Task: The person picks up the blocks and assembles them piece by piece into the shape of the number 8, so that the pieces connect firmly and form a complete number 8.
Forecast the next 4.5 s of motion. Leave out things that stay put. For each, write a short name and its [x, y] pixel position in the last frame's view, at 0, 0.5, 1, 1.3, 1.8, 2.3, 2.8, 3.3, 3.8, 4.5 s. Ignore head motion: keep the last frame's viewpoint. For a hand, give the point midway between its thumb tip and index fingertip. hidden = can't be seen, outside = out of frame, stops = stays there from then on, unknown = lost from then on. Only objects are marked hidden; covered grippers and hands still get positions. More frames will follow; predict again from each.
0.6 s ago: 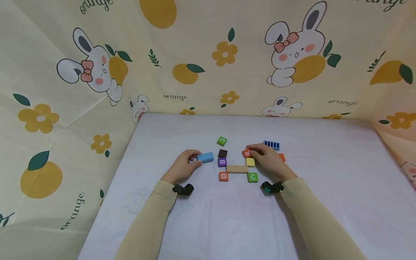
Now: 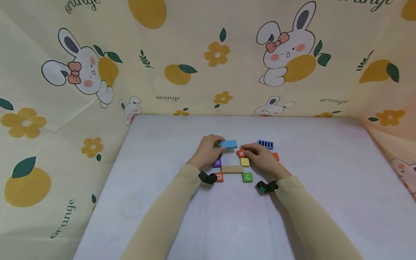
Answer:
green square block with number 3: [217, 143] [217, 143] [217, 143] [217, 143] [217, 143] [217, 143] [217, 143] [217, 141] [216, 140] [208, 140]
left hand: [229, 145] [232, 145] [232, 146] [232, 145] [232, 146] [232, 146] [216, 138] [218, 140] [219, 141] [211, 141]

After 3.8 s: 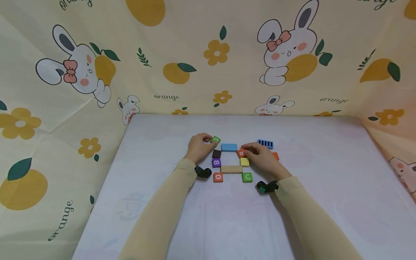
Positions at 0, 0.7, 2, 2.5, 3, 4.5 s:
green square block with number 3: [216, 140] [207, 139] [217, 190] [218, 189] stops
left hand: [219, 141] [211, 141] [219, 192] [220, 192] stops
right hand: [247, 150] [249, 151] [249, 159] [249, 160] [248, 160] [271, 151]

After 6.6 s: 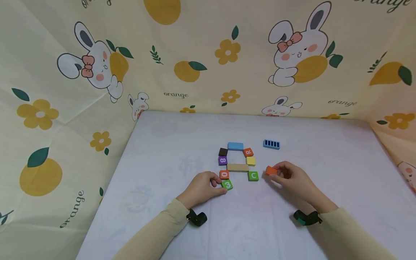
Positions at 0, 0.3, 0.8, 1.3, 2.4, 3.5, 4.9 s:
plain orange square block: [271, 171] [260, 185] [255, 187] [253, 186] stops
right hand: [275, 174] [264, 187] [260, 190] [258, 189] [259, 189] [279, 142] [277, 148]

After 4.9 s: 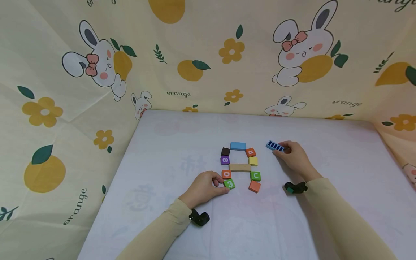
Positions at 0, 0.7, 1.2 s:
blue block with dark stripes: [276, 147] [265, 160] [246, 188]
right hand: [280, 149] [269, 163] [252, 190]

